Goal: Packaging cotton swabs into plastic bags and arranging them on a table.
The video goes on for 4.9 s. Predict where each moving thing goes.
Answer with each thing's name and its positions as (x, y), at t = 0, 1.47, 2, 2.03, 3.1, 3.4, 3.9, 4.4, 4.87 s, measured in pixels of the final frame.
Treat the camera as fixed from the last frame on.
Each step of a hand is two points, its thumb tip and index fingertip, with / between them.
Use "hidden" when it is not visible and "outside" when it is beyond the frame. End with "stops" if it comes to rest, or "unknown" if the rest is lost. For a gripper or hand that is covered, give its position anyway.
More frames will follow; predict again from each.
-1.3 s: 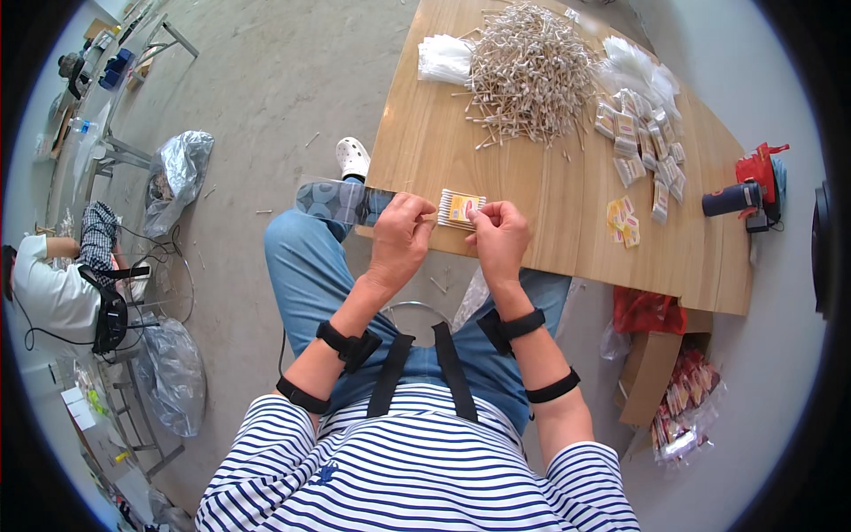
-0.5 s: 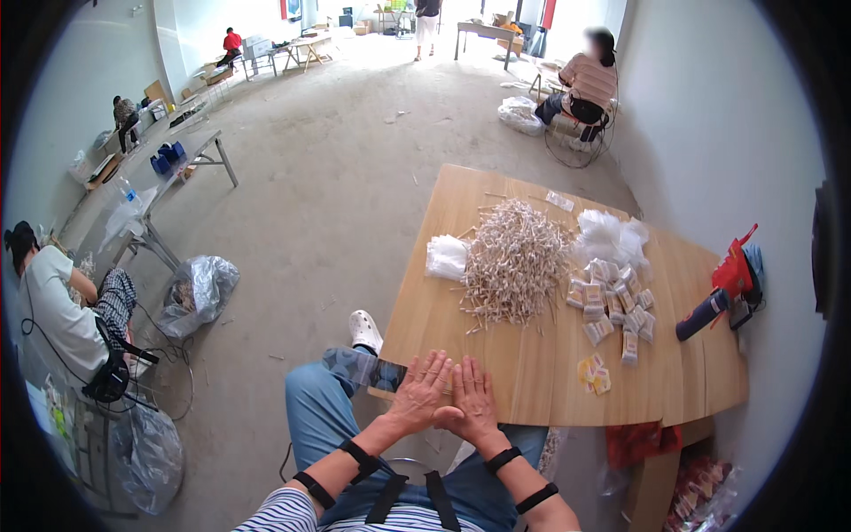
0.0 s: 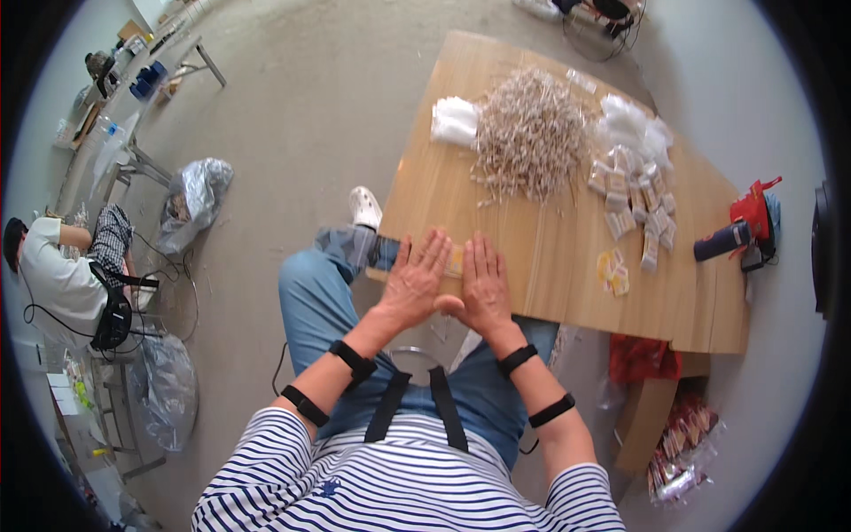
row of cotton swabs with yellow label: (455, 262) (463, 269) (455, 264) (455, 264) (453, 266) (435, 264) (397, 260) (384, 251) (372, 248)
small clear plastic bag: (346, 245) (346, 245) (346, 245) (346, 245) (372, 257) (373, 259) (372, 256) (357, 247) (341, 237)
right hand: (443, 306)/(470, 245) (460, 315)/(480, 250) (451, 317)/(465, 254) (451, 317)/(465, 254) (448, 321)/(469, 251) (433, 321)/(451, 251) (404, 318)/(414, 247) (386, 307)/(395, 242) (377, 283)/(390, 235)

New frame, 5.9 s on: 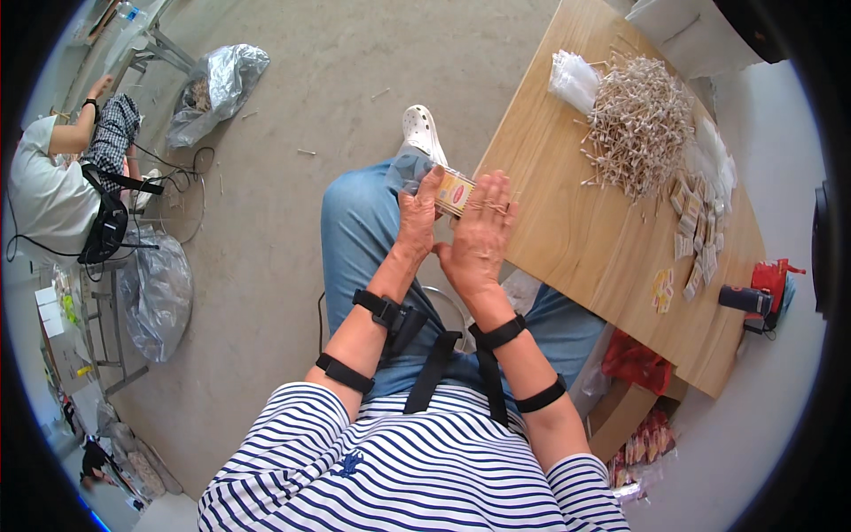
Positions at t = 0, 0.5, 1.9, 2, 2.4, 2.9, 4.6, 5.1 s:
bunch of wooden cotton swabs: hidden hidden (572, 220) (564, 231) (555, 234) (560, 239) (548, 241) (550, 242)
left hand: (436, 169)/(443, 175) (439, 169)/(442, 171) (534, 274)/(554, 217) (519, 289)/(547, 231) (515, 293)/(544, 237) (529, 317)/(567, 260) (524, 309)/(561, 250) (523, 308)/(562, 248)
right hand: (443, 230)/(480, 178) (436, 244)/(487, 183) (606, 280)/(638, 268) (603, 275)/(629, 261) (568, 232)/(569, 230) (579, 242)/(579, 242) (573, 226)/(573, 225) (571, 235)/(571, 235)

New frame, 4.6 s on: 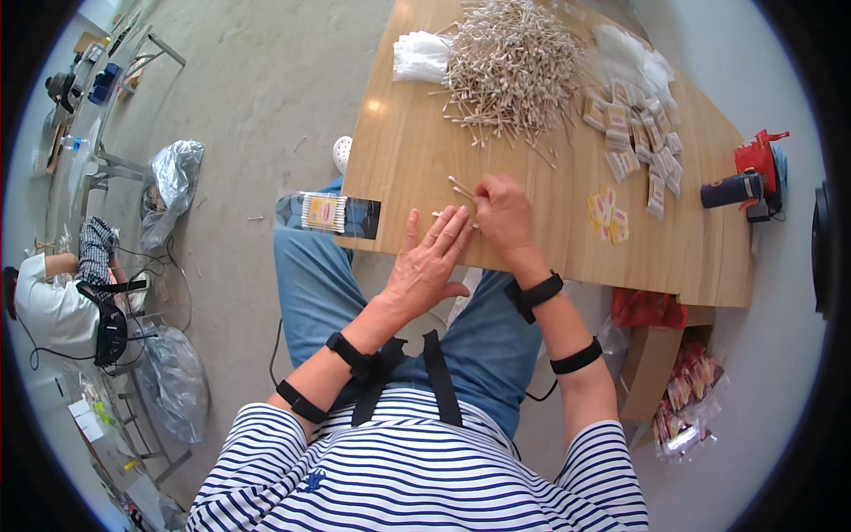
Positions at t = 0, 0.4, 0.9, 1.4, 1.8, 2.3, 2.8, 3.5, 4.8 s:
right hand: (480, 195)/(481, 194) (484, 204)/(485, 204) (480, 183)/(485, 184) (505, 189)/(508, 192) (496, 152)/(498, 152) (503, 187)/(505, 186) (472, 215)/(469, 211) (512, 184)/(514, 185) (495, 192)/(490, 191)

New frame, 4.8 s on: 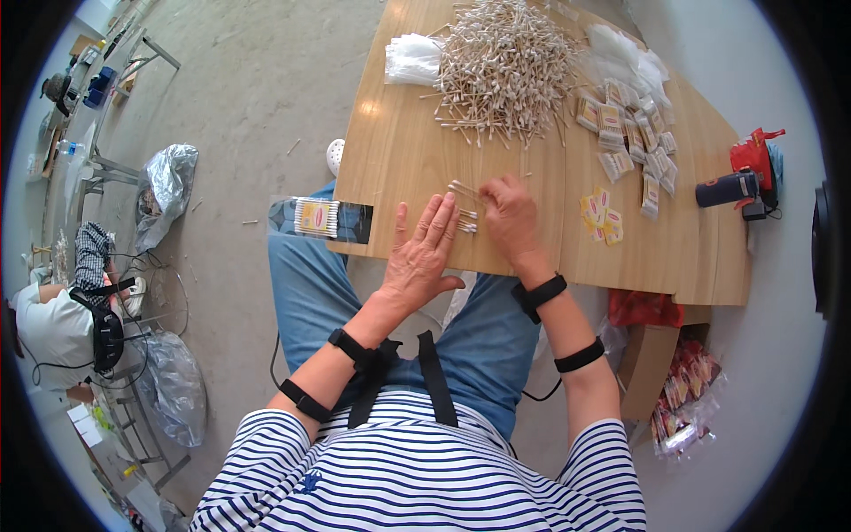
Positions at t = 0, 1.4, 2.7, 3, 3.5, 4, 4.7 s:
right hand: (488, 194)/(483, 194) (524, 181)/(529, 177) (474, 158)/(482, 158) (483, 198)/(484, 194) (471, 191)/(471, 189) (466, 202)/(465, 201) (452, 287)/(464, 201)

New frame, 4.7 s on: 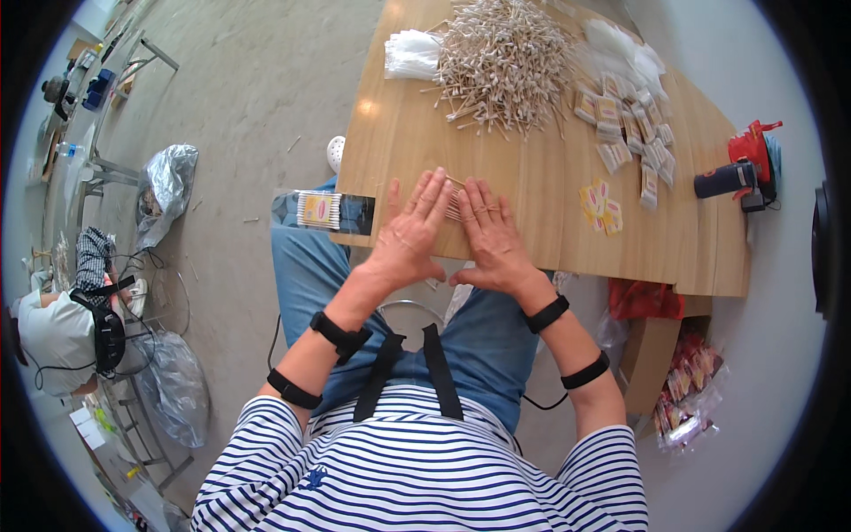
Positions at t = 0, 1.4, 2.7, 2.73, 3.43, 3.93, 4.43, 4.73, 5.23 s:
bunch of wooden cotton swabs: (453, 201) (438, 208) (434, 208) (433, 207) (421, 207) (414, 208) (418, 210) (422, 211) hidden
left hand: (442, 274)/(449, 184) (434, 194)/(428, 156) (420, 271)/(423, 194) (420, 271)/(422, 194) (419, 284)/(403, 202) (414, 268)/(399, 185) (412, 267)/(412, 190) (413, 266)/(407, 197) (318, 206)/(324, 214)
right hand: (453, 279)/(464, 192) (436, 274)/(443, 196) (440, 266)/(451, 188) (440, 266)/(451, 188) (420, 264)/(434, 185) unknown

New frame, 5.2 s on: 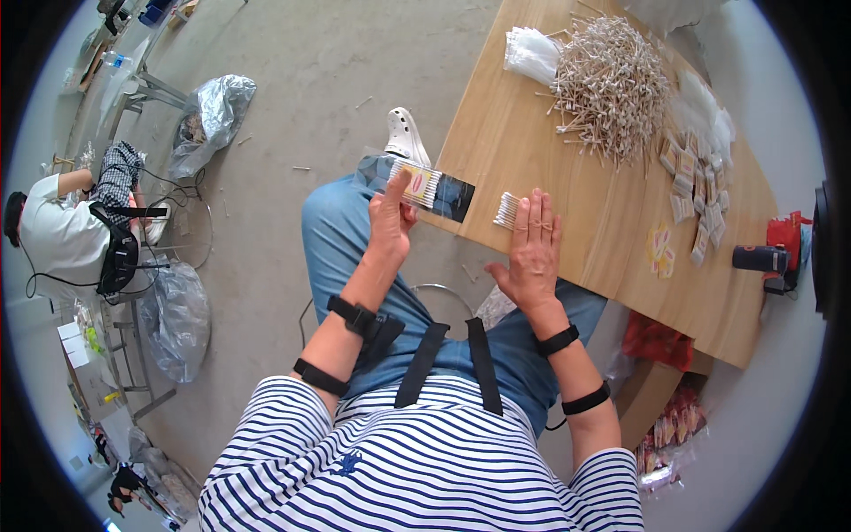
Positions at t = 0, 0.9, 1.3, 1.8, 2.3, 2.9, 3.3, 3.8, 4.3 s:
bunch of wooden cotton swabs: hidden hidden (453, 194) (448, 192) (443, 190) (438, 190) (437, 189) (432, 186) hidden
left hand: (404, 175)/(404, 184) (407, 163)/(409, 163) (408, 162)/(408, 157) (400, 162)/(403, 163) (392, 154)/(397, 154) (386, 153)/(394, 156) (376, 159)/(386, 166) (390, 165)/(402, 174) (381, 160)/(386, 178)

